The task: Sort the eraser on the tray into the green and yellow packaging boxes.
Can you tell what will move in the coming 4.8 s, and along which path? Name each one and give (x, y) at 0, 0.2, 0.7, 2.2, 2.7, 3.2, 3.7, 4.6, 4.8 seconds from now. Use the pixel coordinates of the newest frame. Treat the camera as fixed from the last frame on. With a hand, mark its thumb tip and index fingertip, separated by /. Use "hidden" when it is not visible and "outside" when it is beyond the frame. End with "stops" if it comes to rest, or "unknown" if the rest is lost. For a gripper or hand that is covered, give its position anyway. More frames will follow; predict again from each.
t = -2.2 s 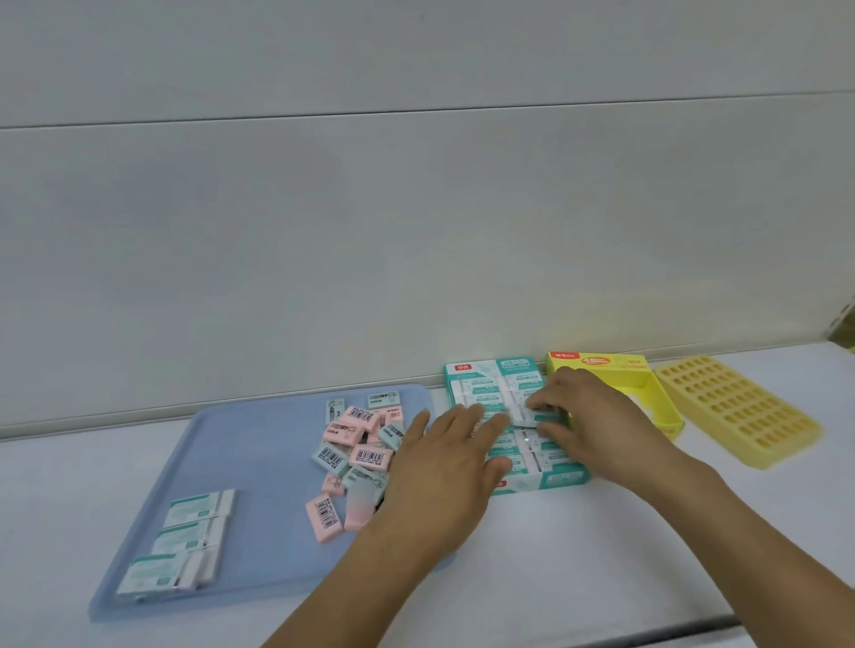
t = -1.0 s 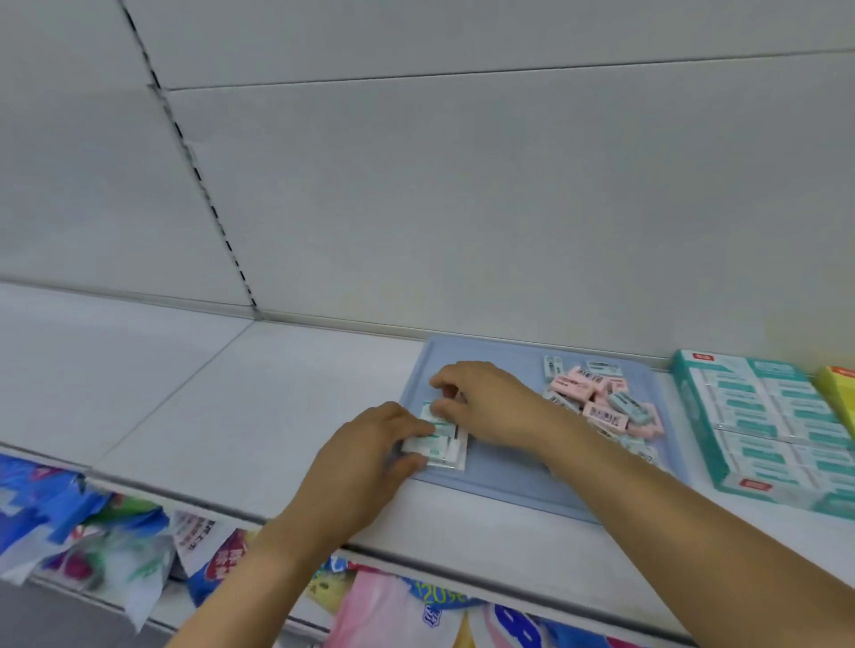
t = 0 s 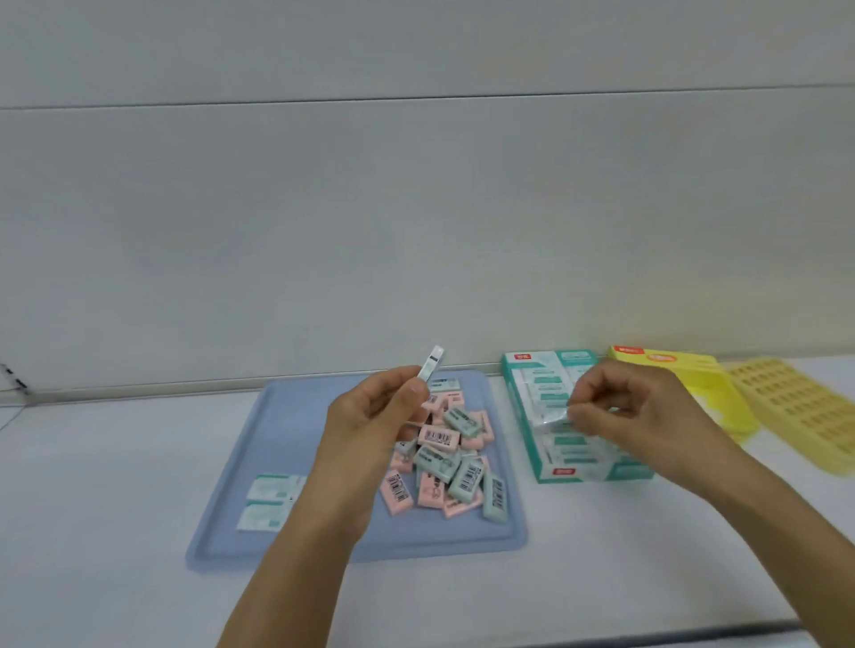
white eraser in green sleeve: (429, 366) (474, 367) (554, 383) hidden hidden hidden hidden hidden hidden
white eraser in green sleeve: (275, 488) (275, 488) (275, 488) (271, 489) (315, 442) (576, 425) hidden hidden hidden
white eraser in green sleeve: (265, 517) (265, 517) (265, 517) (274, 516) (267, 510) (443, 419) (497, 414) (607, 387) (628, 428)
left hand: (419, 383)/(427, 376) (460, 384)/(469, 376) (555, 413)/(543, 374) (278, 519)/(262, 459) (281, 513)/(267, 512) (452, 426)/(455, 423) (480, 418)/(499, 404) (584, 401)/(582, 392) (594, 446)/(598, 429)
right hand: (572, 416)/(579, 411) (570, 452)/(567, 445) (553, 385)/(540, 389) (279, 468)/(277, 445) (314, 448)/(329, 435) (590, 425)/(595, 422) (595, 445)/(600, 466) (597, 389)/(595, 383) (643, 431)/(643, 427)

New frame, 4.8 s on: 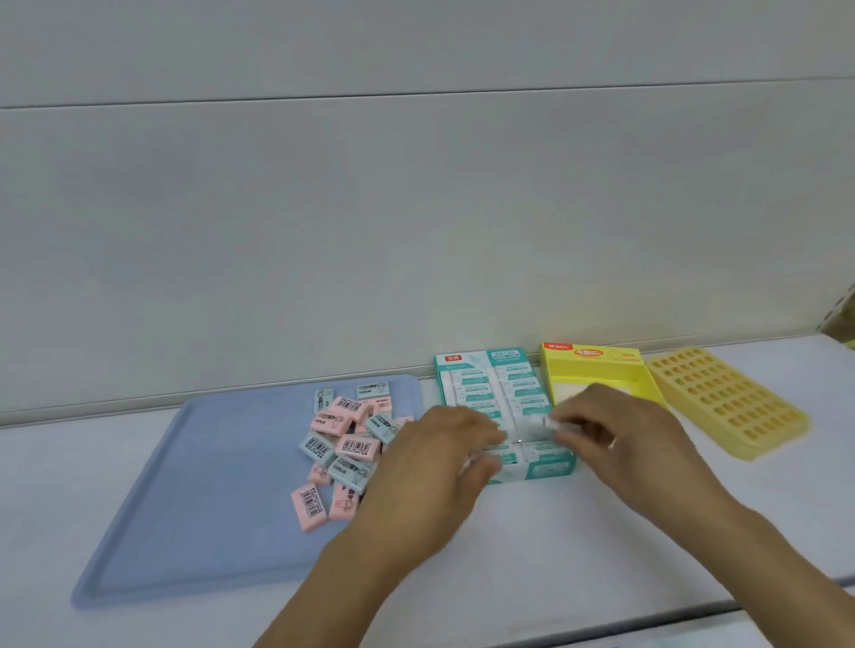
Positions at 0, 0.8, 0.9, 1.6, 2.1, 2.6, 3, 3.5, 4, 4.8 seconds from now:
green eraser box: (501, 410) (501, 410) (501, 410) (576, 413) (602, 403) stops
yellow cardboard box: (601, 382) (601, 382) (601, 382) (645, 348) (533, 350) (494, 418) (497, 421) (460, 407) (457, 411) (484, 440)
small pink eraser: hidden hidden hidden hidden hidden hidden hidden (302, 417) (344, 387) (500, 405)
left hand: (500, 449)/(509, 430) (508, 460)/(474, 441) (537, 473)/(488, 397) (605, 474)/(547, 379) (532, 463)/(503, 417) (353, 409)/(354, 375) (344, 405)/(345, 410) (311, 409)/(312, 405) (333, 411)/(332, 368) (451, 459)/(456, 438)
right hand: (555, 429)/(552, 425) (536, 473)/(529, 460) (551, 445)/(539, 434) (694, 377)/(677, 378) (556, 387)/(543, 376) (432, 436)/(441, 414) (441, 442)/(449, 444) (477, 423)/(448, 424) (337, 389)/(330, 375) (509, 427)/(506, 395)

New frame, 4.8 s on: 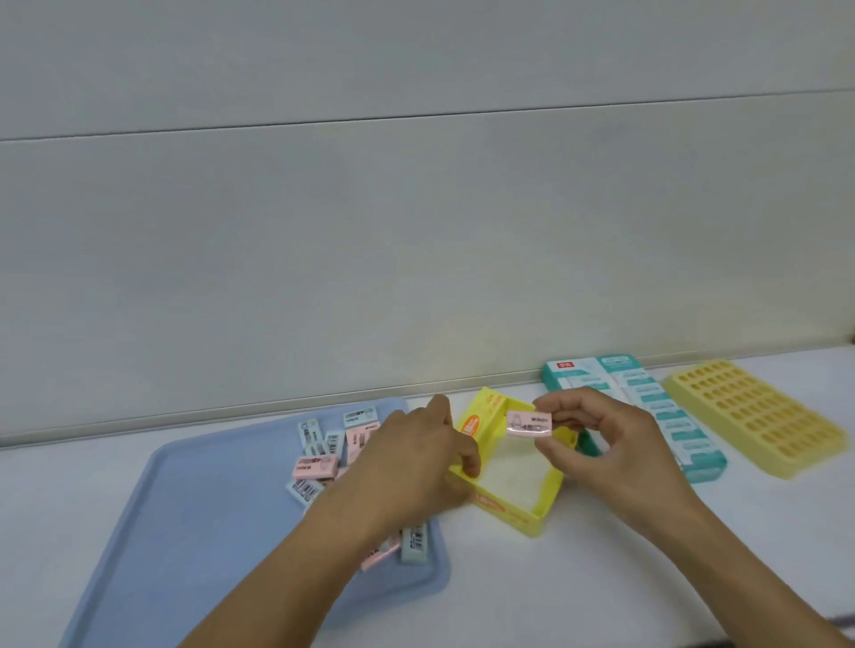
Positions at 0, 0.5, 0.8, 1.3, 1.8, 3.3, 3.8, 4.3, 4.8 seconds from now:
yellow cardboard box: (514, 460) (539, 488) (535, 483) (500, 460) (501, 468) stops
small pink eraser: (529, 424) (520, 436) (510, 438) (488, 444) (480, 439) hidden hidden hidden (472, 432)
small pink eraser: hidden hidden hidden hidden hidden (304, 406) (282, 428) (351, 412) (425, 453)
small pink eraser: hidden hidden hidden hidden hidden (349, 452) (340, 448) (413, 398) (479, 452)
left hand: (479, 479)/(483, 456) (518, 508)/(501, 375) (507, 512)/(477, 384) (504, 525)/(466, 389) (483, 524)/(456, 383) (314, 412)/(313, 397) (305, 420)/(305, 419) (393, 394)/(412, 405) (473, 472)/(441, 414)
right hand: (538, 446)/(535, 414) (526, 443)/(517, 426) (512, 442)/(502, 426) (494, 438)/(482, 425) (485, 426)/(481, 428) (353, 426)/(340, 428) (335, 471)/(347, 449) (419, 410)/(410, 398) (479, 447)/(476, 443)

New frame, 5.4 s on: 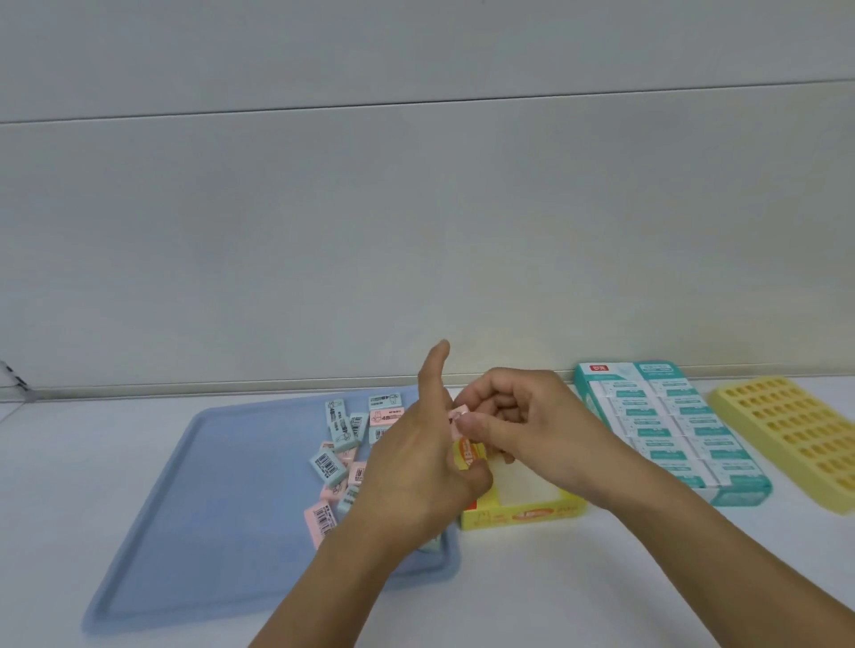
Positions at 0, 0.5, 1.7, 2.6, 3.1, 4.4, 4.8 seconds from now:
yellow cardboard box: (521, 474) (521, 474) (505, 462) (515, 462) (515, 462) (515, 462) (528, 459)
small pink eraser: (458, 418) (479, 411) (501, 464) (508, 462) stops
small blue eraser: hidden hidden hidden hidden (374, 366) hidden (513, 416)
small blue eraser: (337, 418) (337, 418) (337, 418) (327, 414) (280, 405) (472, 415) (543, 418)
left hand: (483, 458)/(449, 335) (474, 420)/(462, 414) (506, 503)/(471, 406) (326, 428)/(304, 416) (298, 400)/(296, 389) (465, 413)/(475, 383) (517, 442)/(510, 416)
right hand: (454, 421)/(453, 417) (484, 426)/(488, 392) (502, 456)/(496, 448) (330, 384)/(353, 395) (376, 383)/(387, 373) (487, 420)/(455, 393) (531, 414)/(532, 401)

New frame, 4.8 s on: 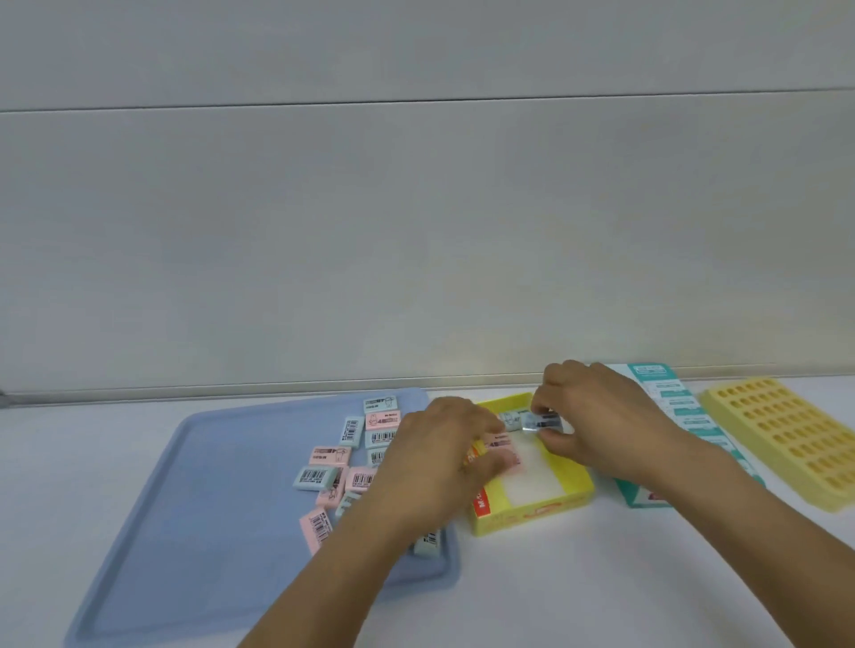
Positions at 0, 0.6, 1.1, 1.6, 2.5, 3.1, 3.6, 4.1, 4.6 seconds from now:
yellow cardboard box: (526, 462) (519, 462) (508, 465) (508, 465) (523, 464) (524, 474) (524, 474) (524, 474) (530, 465)
small blue eraser: (541, 421) hidden hidden hidden (525, 432) stops
small blue eraser: (381, 402) (381, 402) (381, 402) (431, 416) (536, 446) stops
small blue eraser: (351, 430) (351, 430) (358, 430) hidden hidden hidden (485, 405) (505, 411) (547, 462)
left hand: (516, 446)/(508, 419) (522, 471)/(504, 454) (355, 409)/(344, 413) (331, 391)/(331, 389) (512, 459)/(480, 409) (478, 370)/(480, 393) (425, 345)/(474, 372) (488, 408)/(491, 397) (548, 505)/(498, 407)
right hand: (529, 416)/(529, 404) (514, 425)/(522, 431) (423, 376)/(416, 386) (366, 407)/(367, 395) (539, 444)/(531, 428) (512, 428)/(514, 428) (484, 423)/(475, 380) (503, 436)/(489, 385) (537, 464)/(531, 446)

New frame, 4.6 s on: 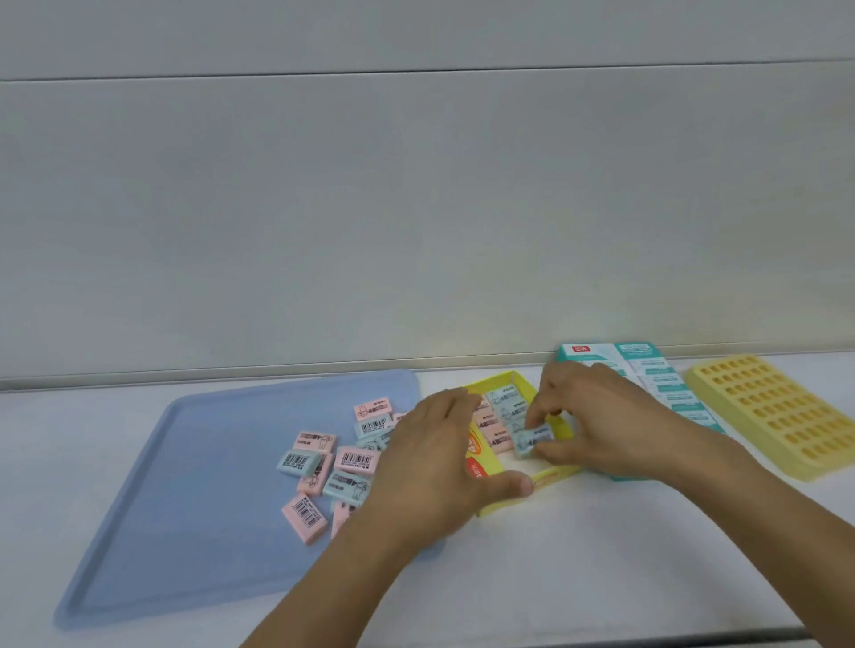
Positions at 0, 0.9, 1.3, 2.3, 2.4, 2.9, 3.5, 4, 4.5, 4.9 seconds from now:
yellow cardboard box: (514, 440) (506, 438) (486, 451) (486, 451) (486, 451) (505, 440) stops
small pink eraser: (357, 460) (357, 460) (357, 460) (418, 403) (427, 398) (514, 447) (505, 453) (509, 454) (499, 447) hidden
left hand: (532, 479)/(485, 385) (517, 482)/(488, 387) (365, 486)/(344, 441) (399, 388)/(404, 412) (404, 387)/(417, 409) (499, 480)/(470, 414) (490, 477)/(468, 410) stops
right hand: (523, 440)/(517, 423) (536, 436)/(517, 439) (380, 428)/(365, 422) (449, 411)/(436, 400) (444, 430)/(438, 391) (511, 454)/(508, 439) (503, 462)/(494, 448) (507, 462)/(505, 453) (495, 458)/(497, 456) (491, 462)/(508, 468)

